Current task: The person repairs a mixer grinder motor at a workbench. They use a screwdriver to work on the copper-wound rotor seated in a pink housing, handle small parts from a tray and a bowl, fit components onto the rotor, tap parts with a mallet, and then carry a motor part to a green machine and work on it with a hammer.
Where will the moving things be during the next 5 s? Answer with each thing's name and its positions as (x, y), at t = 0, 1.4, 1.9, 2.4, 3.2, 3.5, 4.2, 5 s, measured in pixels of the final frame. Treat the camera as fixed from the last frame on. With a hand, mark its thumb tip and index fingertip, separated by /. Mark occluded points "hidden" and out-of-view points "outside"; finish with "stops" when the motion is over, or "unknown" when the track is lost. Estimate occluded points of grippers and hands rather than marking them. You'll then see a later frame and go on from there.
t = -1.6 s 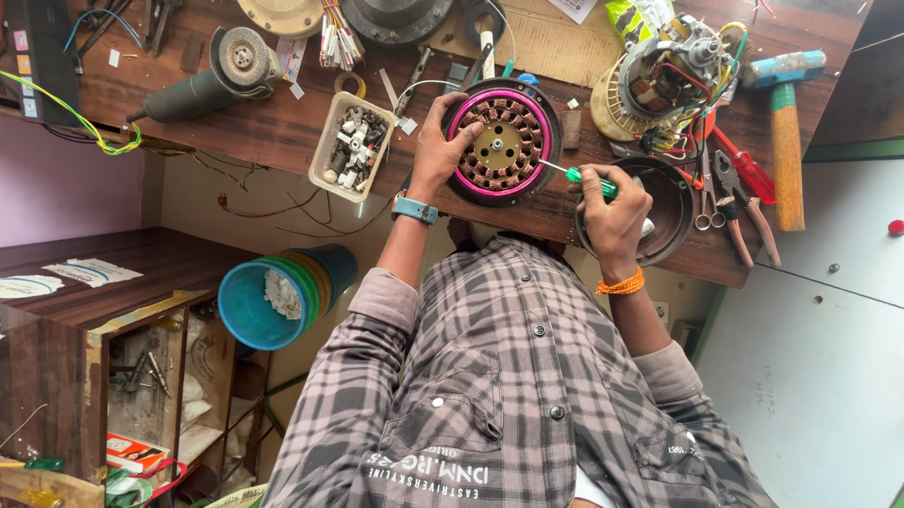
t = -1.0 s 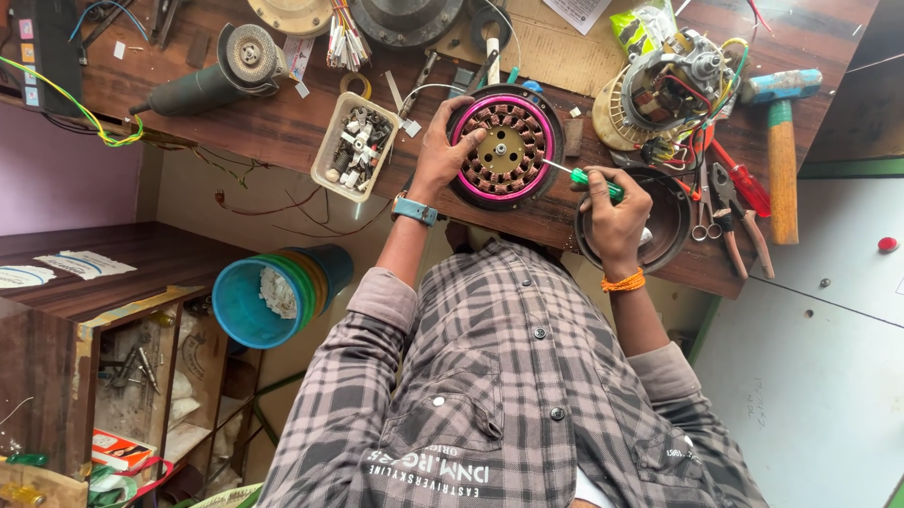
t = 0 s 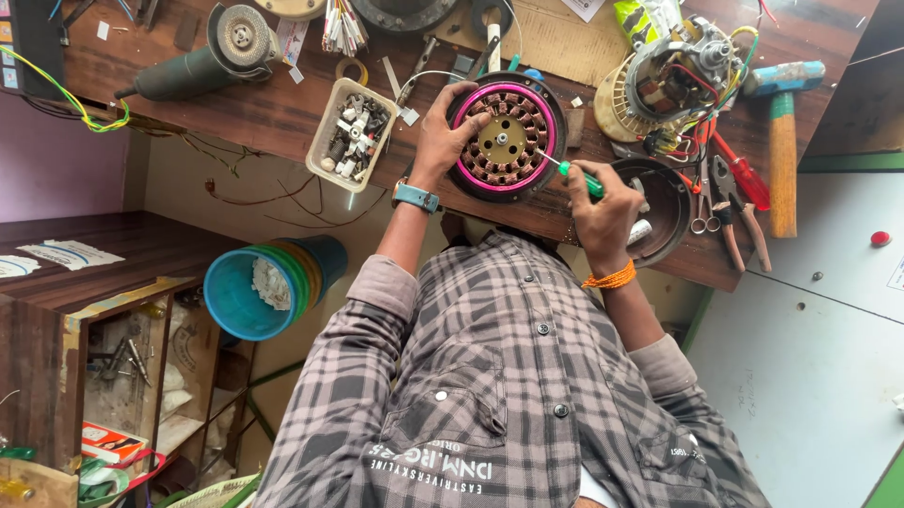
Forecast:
green-handled screwdriver: (569, 171) (583, 175) stops
left hand: (490, 118)/(474, 88) (476, 128)/(455, 93) (479, 130)/(458, 98) (480, 129)/(461, 96) stops
right hand: (573, 167)/(575, 160) (592, 171)/(586, 165) (603, 163)/(586, 164) (597, 161)/(586, 162) (607, 162)/(592, 163) (600, 160)/(587, 160) (607, 156)/(592, 159) (595, 162)/(586, 159)

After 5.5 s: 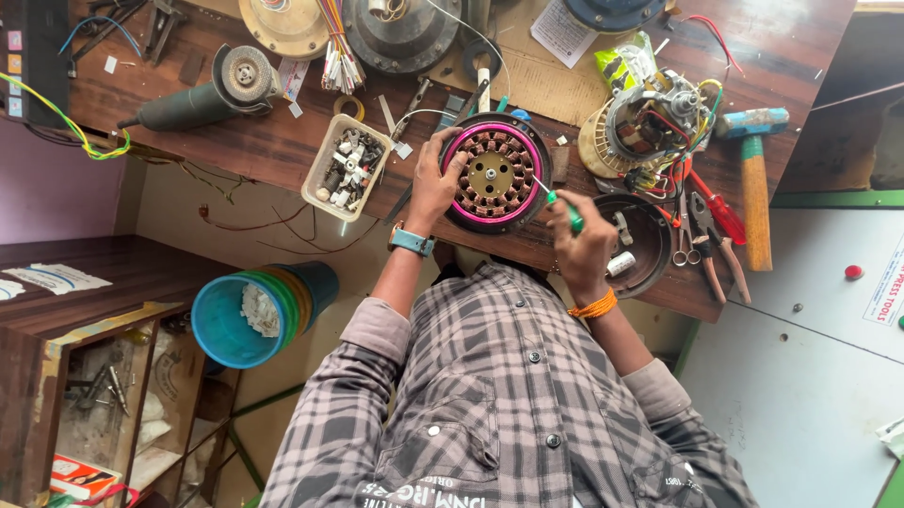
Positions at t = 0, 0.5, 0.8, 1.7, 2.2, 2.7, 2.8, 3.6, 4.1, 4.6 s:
green-handled screwdriver: (557, 202) (612, 217) (641, 262) (715, 283) (735, 237) (713, 214) (700, 204) stops
left hand: (463, 152)/(456, 129) (455, 148)/(455, 133) (476, 177)/(461, 149) (461, 171)/(462, 168) (482, 174)/(447, 165) (468, 178)/(464, 152) (473, 177)/(469, 157) (432, 170)/(404, 188) (460, 219)/(445, 173) (482, 231)/(489, 150)
right hand: (551, 205)/(555, 194) (634, 212)/(616, 210) (670, 265)/(652, 259) (740, 296)/(722, 286) (767, 250)/(747, 242) (735, 220)/(721, 211) (720, 210)/(710, 202) (713, 210)/(709, 202) (660, 225)/(666, 205) (530, 236)/(547, 154)

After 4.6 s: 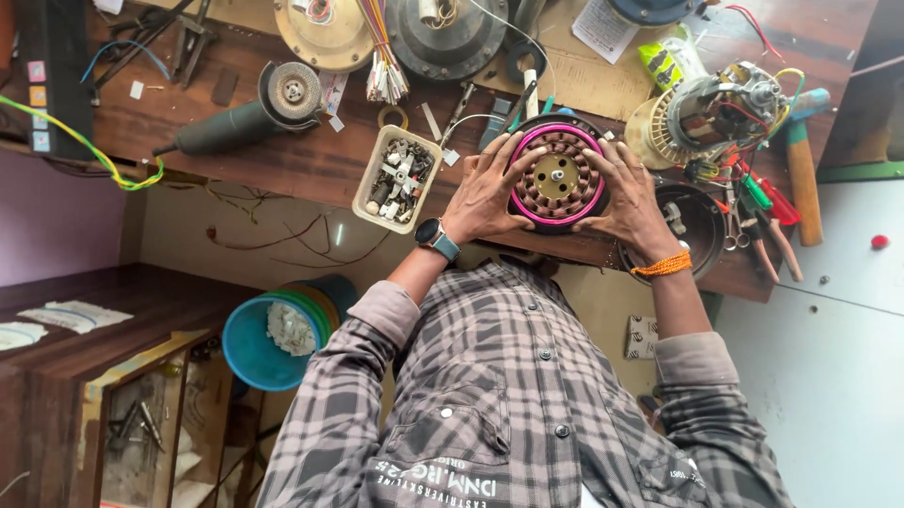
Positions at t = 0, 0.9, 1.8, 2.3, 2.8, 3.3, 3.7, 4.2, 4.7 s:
green-handled screwdriver: (751, 186) (751, 186) (704, 231) (602, 234) (572, 233) (601, 267) (598, 298) (632, 305) (574, 265)
copper-wound motor core in black housing: (557, 175) (545, 176) (510, 175) (508, 174) (504, 176) (512, 182) (520, 175) (563, 169) (568, 173)
left hand: (528, 232)/(539, 151) (524, 242)/(557, 145) (514, 245)/(557, 145) (519, 234)/(559, 142) (520, 234)/(558, 142) (532, 227)/(564, 135) (543, 97)/(536, 108) (509, 136)/(514, 117) (535, 117)/(531, 92)
right hand: (574, 233)/(591, 150) (713, 218)/(726, 204) (698, 241)/(698, 215) (589, 246)/(590, 221) (566, 262)/(565, 240) (591, 275)/(597, 261) (587, 301)/(593, 283) (625, 307)/(625, 291) (574, 271)/(579, 252)

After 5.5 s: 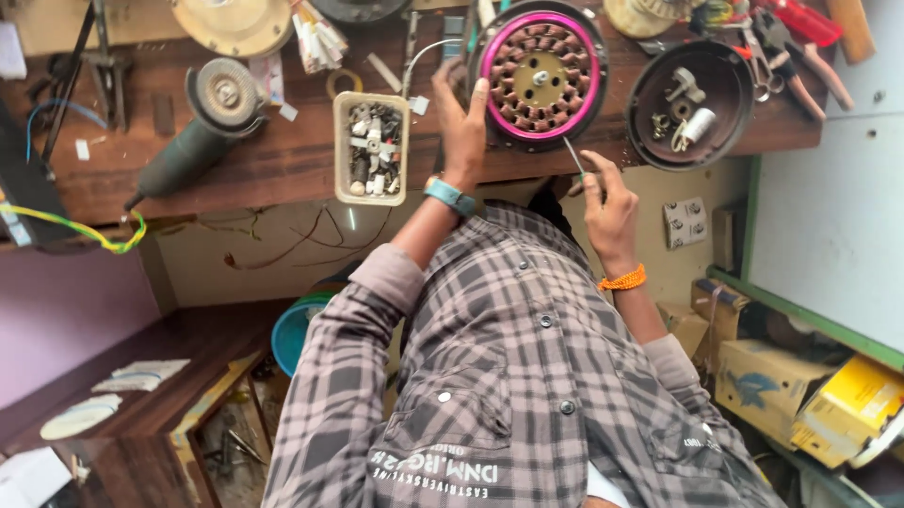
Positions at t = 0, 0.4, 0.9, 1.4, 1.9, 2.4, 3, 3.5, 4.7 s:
green-handled screwdriver: (581, 172) (570, 180) (547, 178) (533, 165) (556, 198) (574, 137) hidden hidden hidden
pink rotor ring: (540, 76) (539, 75) (531, 77) (529, 74) (527, 76) (534, 72) (604, 160) (538, 102) (541, 76)
copper-wound motor core in black housing: (541, 78) (531, 78) (512, 82) (502, 78) (504, 80) (520, 79) (538, 76) stops
left hand: (485, 80)/(464, 56) (521, 166)/(577, 45) (489, 168)/(569, 60) (472, 153)/(558, 66) (494, 156)/(564, 56) (524, 153)/(579, 40) (541, 257)/(570, 107) (486, 124)/(461, 73) (495, 72)/(487, 41)
right hand: (583, 173)/(586, 150) (561, 181)/(568, 161) (538, 182)/(546, 162) (529, 170)/(524, 157) (553, 198)/(554, 192) (566, 144)/(577, 126) (646, 134)/(609, 126) (595, 121)/(593, 102) (595, 91)/(605, 73)

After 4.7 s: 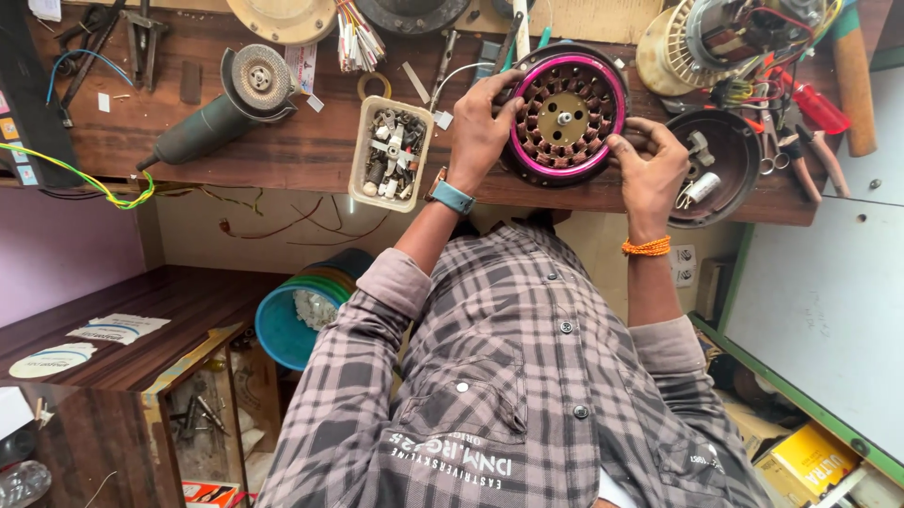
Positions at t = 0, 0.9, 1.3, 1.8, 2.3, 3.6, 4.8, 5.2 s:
blue-headed hammer with wooden handle: (852, 68) (852, 68) (852, 68) outside (698, 161) (599, 101) (805, 216) (883, 130)
left hand: (522, 101)/(519, 70) (463, 135)/(463, 116) (471, 155)/(469, 147) (494, 148)/(487, 136) (513, 144)/(487, 116) (537, 133)/(500, 104) (526, 108)/(522, 91) (546, 112)/(525, 111)
right hand: (613, 136)/(625, 121) (842, 148)/(842, 143) (860, 97)/(868, 81) (874, 54)/(898, 16) (670, 165)/(695, 129) (578, 80)/(572, 35) (816, 183)/(805, 183) (861, 83)/(851, 99)

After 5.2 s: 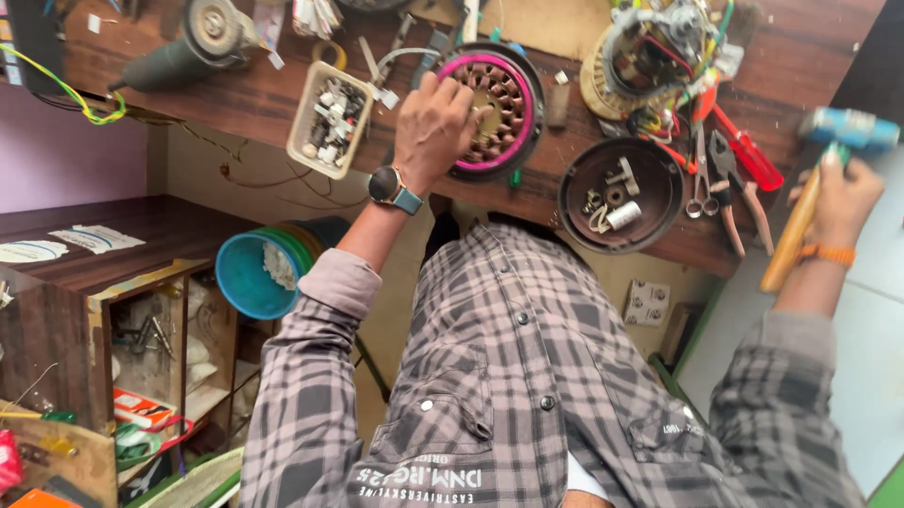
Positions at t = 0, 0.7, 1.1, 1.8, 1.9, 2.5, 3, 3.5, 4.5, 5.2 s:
blue-headed hammer with wooden handle: (815, 195) (787, 158) stops
small white plastic bracket: (623, 176) (623, 176) (619, 173) (551, 125) (542, 127) stops
white cylindrical capacitor with wires: (623, 214) (623, 214) (623, 214) (623, 214) (627, 215) (646, 217) (581, 113) stops
small metal nuts and washers: (593, 200) (593, 200) (593, 200) (593, 200) (593, 200) (593, 200) (593, 200) (593, 200) (597, 207) (565, 161)
left hand: (484, 109)/(464, 105) (450, 114)/(460, 109) (427, 142)/(423, 121) (461, 151)/(444, 114) (456, 149)/(443, 110) (400, 118)/(394, 97) (422, 169)/(424, 161) (447, 191)/(449, 178) (475, 213)/(473, 195) (465, 218)/(466, 201)
right hand: (828, 148)/(816, 162) (645, 182)/(648, 170) (613, 179)/(630, 166) (593, 137)/(607, 131) (626, 169)/(634, 166) (645, 215)/(661, 205) (586, 115)/(601, 98) (617, 224)/(629, 202) (588, 213)/(594, 196) (633, 226)/(634, 214)

